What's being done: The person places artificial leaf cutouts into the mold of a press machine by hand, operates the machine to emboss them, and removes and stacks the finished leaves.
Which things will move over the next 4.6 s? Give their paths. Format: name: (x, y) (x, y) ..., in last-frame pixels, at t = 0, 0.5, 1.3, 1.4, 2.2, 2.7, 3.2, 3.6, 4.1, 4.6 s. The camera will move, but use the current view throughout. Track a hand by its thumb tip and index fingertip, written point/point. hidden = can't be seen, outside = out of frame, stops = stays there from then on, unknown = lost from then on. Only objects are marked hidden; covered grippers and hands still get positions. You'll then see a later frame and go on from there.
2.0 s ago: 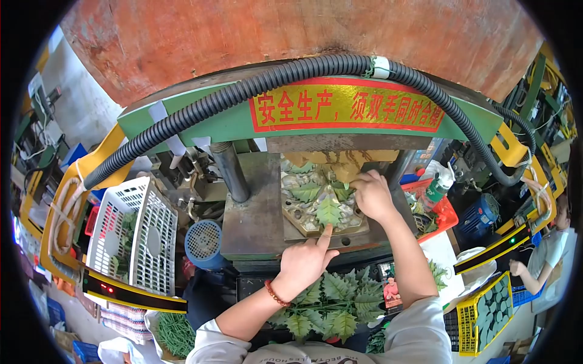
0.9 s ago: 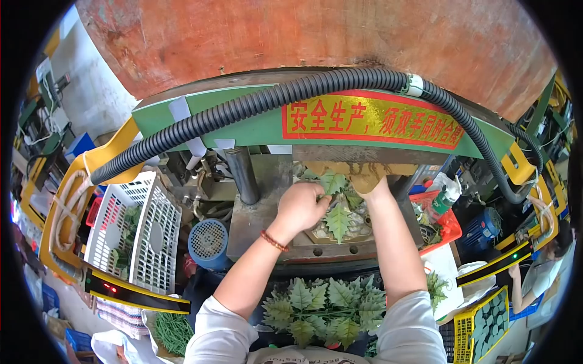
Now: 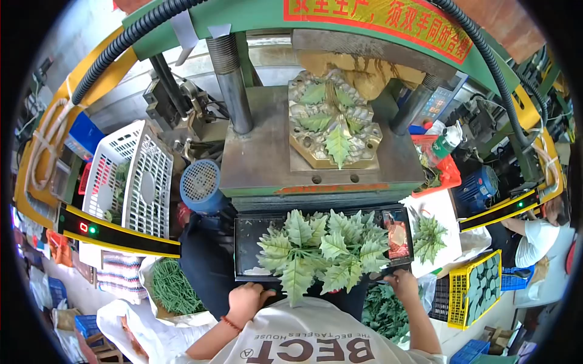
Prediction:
artificial leaf sprig: (321, 255) (321, 255) (331, 266) (332, 257) (315, 247) stops
green leaf cutout: hidden hidden hidden hidden (322, 242) (299, 231) (290, 250) (288, 255) (283, 258) (272, 251)
left hand: (269, 294)/(257, 296) (271, 293)/(262, 293) (297, 280)/(295, 275) (301, 271)/(296, 268) (297, 249)/(303, 231) (307, 247)/(309, 230) (312, 253)/(307, 250) (296, 246)/(290, 238) (296, 270)/(288, 264) (279, 245)/(277, 239)
right hand: (383, 278)/(394, 281) (384, 278)/(394, 281) (350, 278)/(356, 266) (351, 268)/(357, 257) (340, 246)/(341, 238) (312, 250)/(317, 245) (325, 259)/(330, 258) (328, 265)/(330, 264) (322, 276)/(326, 277) (343, 247)/(349, 229)

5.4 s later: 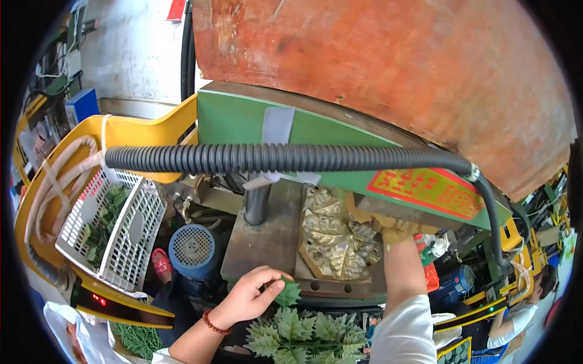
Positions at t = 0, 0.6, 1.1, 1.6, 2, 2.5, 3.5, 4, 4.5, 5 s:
green leaf cutout: hidden (295, 259) (324, 202) (328, 207) stops
green leaf cutout: (287, 292) (297, 261) (264, 274) (307, 276) (328, 235) stops
left hand: (284, 287)/(285, 281) (278, 258)/(276, 254) (267, 274)/(263, 259) (297, 287)/(289, 277) (287, 292)/(282, 290) (323, 241)/(319, 233) (304, 272)/(302, 256) (136, 332)/(137, 331) (86, 252)/(85, 251) (129, 271)/(130, 255)
right hand: (393, 194)/(384, 179) (324, 227)/(319, 214) (338, 208)/(326, 199) (312, 269)/(309, 265) (329, 205)/(330, 202) (373, 191)/(373, 183) (342, 352)/(350, 336) outside (207, 355)/(204, 336) (216, 357)/(217, 338)

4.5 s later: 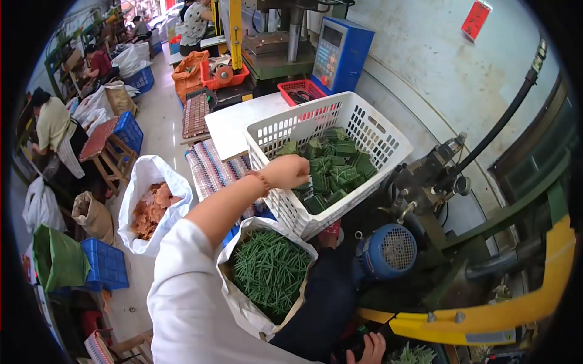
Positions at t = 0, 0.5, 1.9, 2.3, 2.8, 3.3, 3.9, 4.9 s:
stack of green leaf cutouts: hidden hidden (314, 173) (320, 279) outside outside outside outside
rubber band: hidden hidden hidden (314, 279) hidden hidden outside outside
left hand: (306, 180)/(301, 176) (308, 215)/(318, 201) (320, 172)/(306, 170) (306, 298)/(308, 262) outside outside outside outside
right hand: (350, 350)/(366, 335) (342, 350)/(359, 337) (346, 346)/(359, 335) (348, 363)/(356, 352) outside/(419, 352) outside outside outside

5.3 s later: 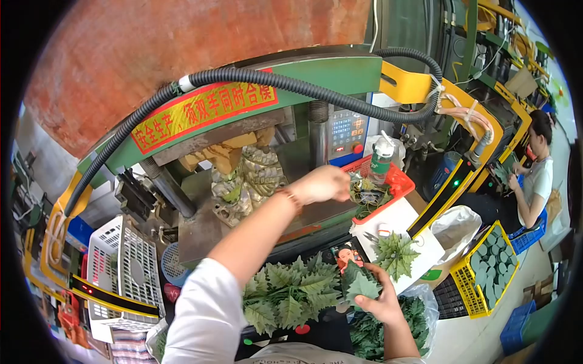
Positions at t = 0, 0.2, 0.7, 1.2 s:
stack of green leaf cutouts: (361, 285) (358, 287) (193, 304) (214, 292)
left hand: (345, 189)/(344, 197) (363, 199)/(358, 193) (192, 304)/(197, 295) (209, 292)/(197, 289)
right hand: (352, 302)/(366, 265) (347, 305)/(363, 264) (243, 326)/(235, 286) (228, 317)/(219, 301)

